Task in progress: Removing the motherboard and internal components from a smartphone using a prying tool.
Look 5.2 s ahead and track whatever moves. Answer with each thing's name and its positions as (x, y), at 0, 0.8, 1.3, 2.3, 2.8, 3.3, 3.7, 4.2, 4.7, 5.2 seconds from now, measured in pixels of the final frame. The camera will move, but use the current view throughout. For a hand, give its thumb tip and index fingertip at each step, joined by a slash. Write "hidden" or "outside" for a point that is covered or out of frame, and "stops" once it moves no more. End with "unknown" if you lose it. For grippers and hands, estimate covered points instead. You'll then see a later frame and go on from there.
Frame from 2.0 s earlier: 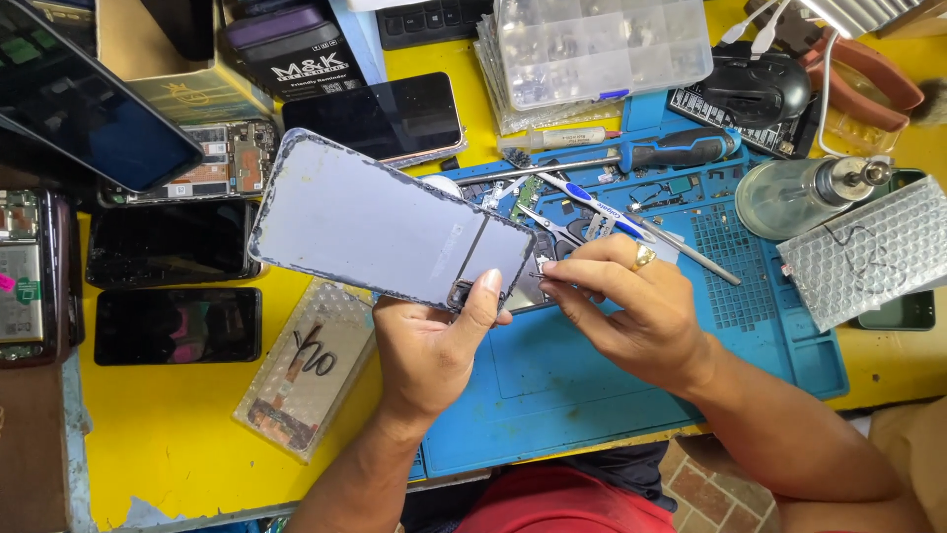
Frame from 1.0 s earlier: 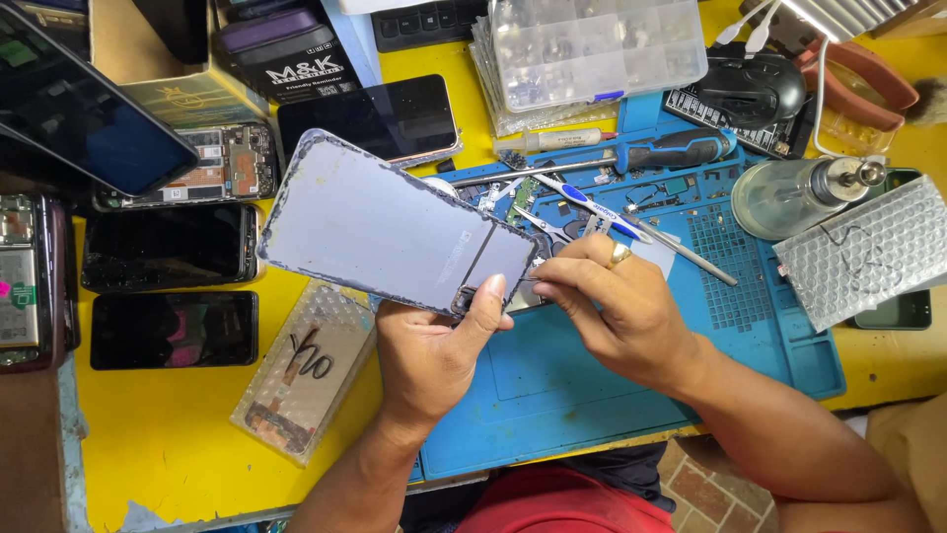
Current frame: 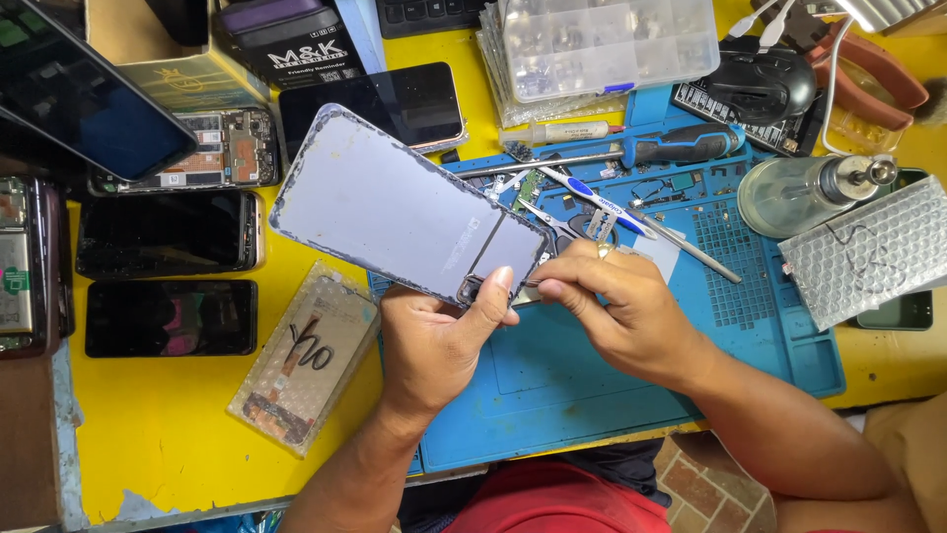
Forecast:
lavender phone back cover: (404, 212) (403, 208) (404, 209) (520, 182) (500, 193) (513, 199) stops
thin metal prying tool: (539, 286) (536, 284) (536, 289) (593, 286) (567, 281) (538, 275) stops
left hand: (505, 273)/(509, 304) (501, 276)/(507, 304) (503, 276)/(509, 307) (527, 296)/(516, 306) (491, 273)/(492, 316) (492, 273)/(508, 307) (497, 271)/(509, 311) (492, 265)/(493, 304) (487, 271)/(492, 310) (492, 273)/(493, 308)
right hand: (543, 279)/(527, 277) (537, 284)/(529, 281) (544, 282)/(527, 286) (555, 276)/(548, 279) (564, 273)/(544, 259) (558, 270)/(541, 271) (549, 276)/(535, 273) (551, 277)/(539, 271) (541, 301)/(503, 316) (555, 271)/(543, 268)

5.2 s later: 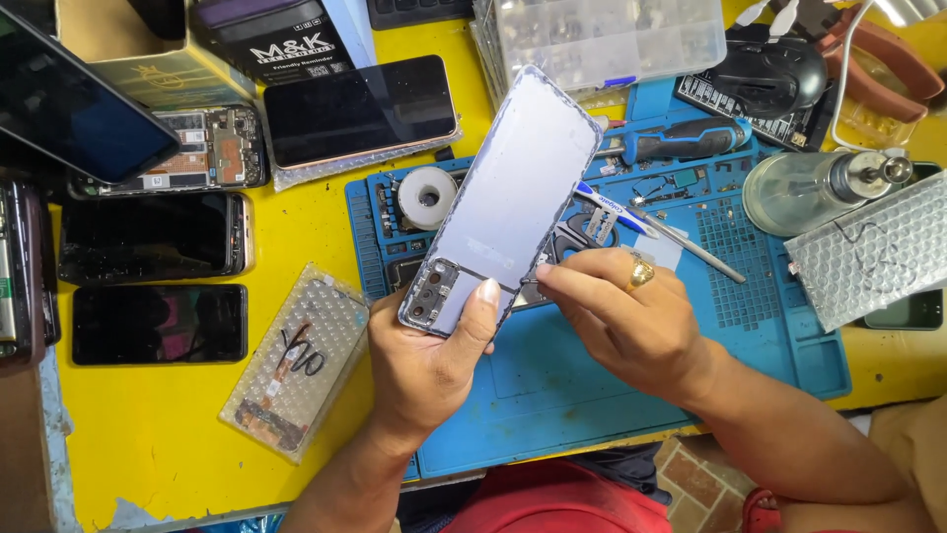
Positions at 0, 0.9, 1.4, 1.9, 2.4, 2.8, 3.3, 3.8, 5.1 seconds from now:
lavender phone back cover: (502, 209) (517, 226) (504, 219) (526, 230) (517, 223) (508, 218) (503, 212) (496, 205) (496, 205)
thin metal prying tool: (537, 283) (552, 300) (538, 289) (539, 307) (558, 303) (541, 295) (542, 292) (536, 286) (528, 293)
left hand: (486, 281)/(488, 316) (497, 284)/(498, 324) (487, 281)/(490, 325) (507, 288)/(503, 336) (501, 280)/(491, 326) (490, 279)/(486, 319) (489, 278)/(485, 323) (484, 277)/(483, 319) (490, 278)/(486, 314)
right hand: (552, 278)/(539, 275) (546, 296)/(538, 289) (549, 290)/(540, 284) (545, 304)/(544, 307) (551, 298)/(554, 296) (556, 289)/(537, 293) (555, 286)/(533, 290) (541, 289)/(533, 280) (540, 294)/(527, 289)

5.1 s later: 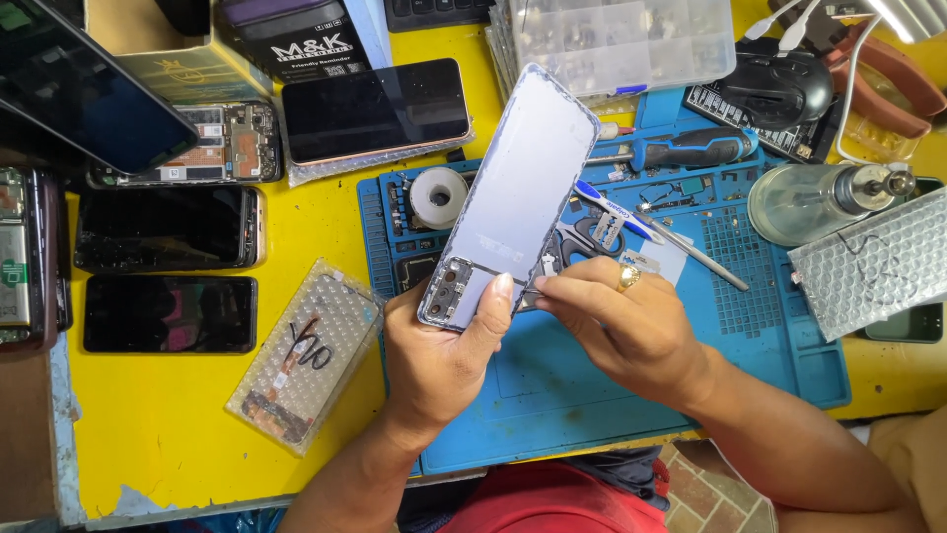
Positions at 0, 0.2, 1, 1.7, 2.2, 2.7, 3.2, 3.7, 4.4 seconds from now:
lavender phone back cover: (509, 204) (512, 205) (508, 202) (515, 205) (511, 204) (512, 202) (509, 200) (477, 173) (498, 195)
thin metal prying tool: (537, 292) (533, 291) (536, 293) (545, 295) (543, 295) (557, 303) (542, 305) (539, 300) (534, 293)
left hand: (501, 276)/(495, 311) (506, 277)/(497, 312) (503, 272)/(497, 311) (507, 274)/(499, 313) (504, 268)/(496, 304) (506, 266)/(494, 300) (502, 276)/(494, 308) (472, 256)/(476, 281) (504, 281)/(504, 306)
right hand: (549, 294)/(536, 288) (557, 295)/(535, 293) (545, 292)/(535, 290) (555, 293)/(533, 289) (554, 296)/(535, 289) (540, 311)/(539, 293) (547, 299)/(540, 297) (537, 288)/(517, 275) (557, 295)/(542, 278)

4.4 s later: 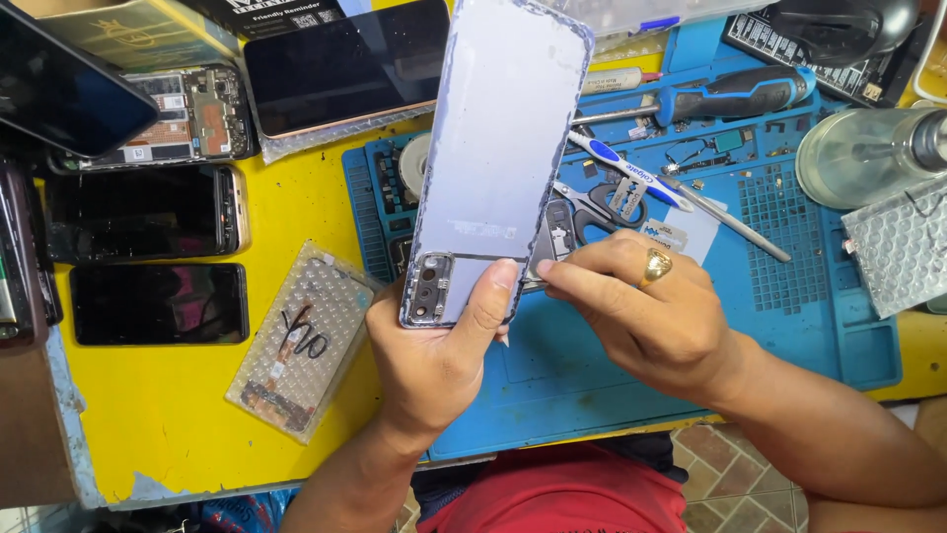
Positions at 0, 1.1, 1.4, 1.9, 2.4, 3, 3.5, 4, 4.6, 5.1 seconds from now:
lavender phone back cover: (494, 169) (499, 164) (498, 163) (497, 161) (506, 165) (508, 154) (463, 179) (468, 181) stops
thin metal prying tool: (539, 283) (547, 289) (539, 288) (547, 286) (534, 289) (562, 275) (530, 279) (510, 289) (519, 293) (516, 295)
left hand: (504, 271)/(505, 298) (507, 268)/(502, 303) (506, 268)/(501, 307) (504, 268)/(502, 303) (507, 268)/(499, 311) (513, 262)/(511, 285) (477, 272)/(480, 292) (478, 276)/(481, 290) stops
right hand: (566, 283)/(548, 267) (559, 298)/(543, 272) (560, 296)/(539, 275) (559, 288)/(556, 275) (594, 278)/(541, 278) (549, 285)/(557, 271) (535, 277)/(525, 271) (526, 286)/(509, 287) (529, 284)/(521, 282) (529, 290)/(514, 291)

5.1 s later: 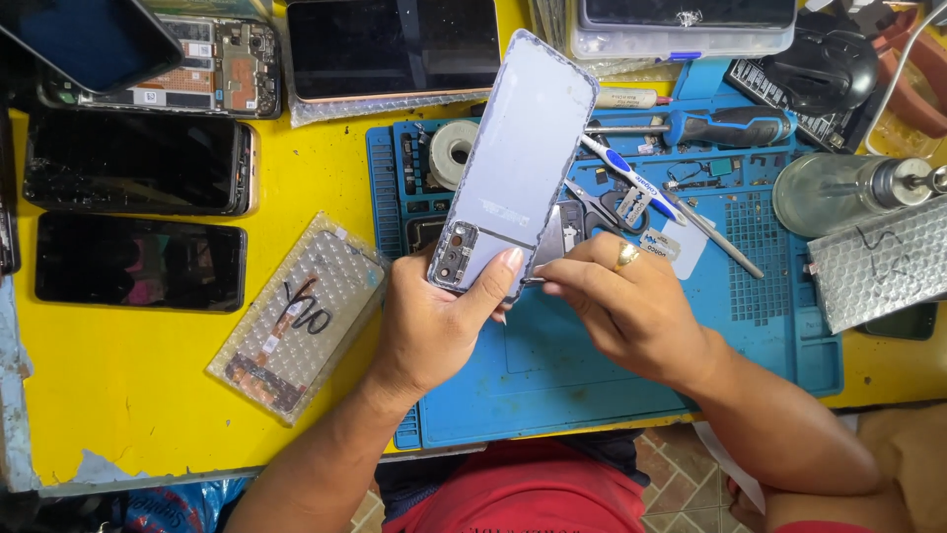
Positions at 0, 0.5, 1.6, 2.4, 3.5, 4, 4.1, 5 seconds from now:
lavender phone back cover: (512, 169) (510, 168) (516, 167) (512, 170) (549, 283) (503, 262) stops
thin metal prying tool: (540, 280) (537, 288) (533, 288) (531, 286) hidden (585, 262) (581, 264) (566, 274)
left hand: (514, 259)/(509, 276) (513, 258)/(506, 271) (514, 264)/(504, 271) (520, 261)/(506, 264) (443, 286)/(584, 298) (441, 270)/(552, 273) (440, 267)/(550, 278) (447, 259)/(547, 274)
right hand: (552, 276)/(539, 276) (548, 280)/(534, 282) (542, 288)/(530, 279) (540, 295)/(530, 279) (591, 263)/(607, 285) (601, 263)/(599, 245) (604, 266)/(595, 250) (574, 286)/(568, 259)

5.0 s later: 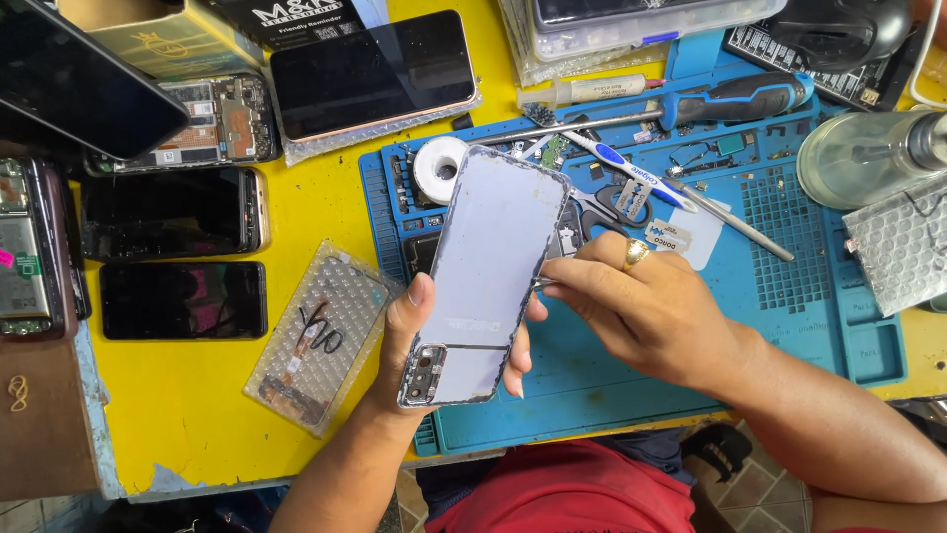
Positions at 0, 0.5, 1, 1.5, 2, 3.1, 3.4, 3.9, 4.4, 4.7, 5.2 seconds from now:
thin metal prying tool: (550, 281) (571, 275) (542, 277) (554, 289) (536, 284) (540, 286) (569, 257) (531, 287) (553, 292) (534, 299) (525, 294)
left hand: (422, 280)/(534, 282) (419, 278)/(530, 280) (414, 282)/(528, 278) (412, 277)/(527, 287) (417, 279)/(525, 289) (415, 263)/(525, 286) stops
right hand: (561, 292)/(549, 267) (565, 287)/(554, 268) (558, 283)/(546, 265) (558, 305)/(550, 276) (562, 287)/(541, 270) (550, 298)/(535, 277) (583, 261)/(565, 253) (548, 298)/(537, 275) (543, 310)/(541, 283) (555, 303)/(530, 286) (557, 297)/(533, 281)

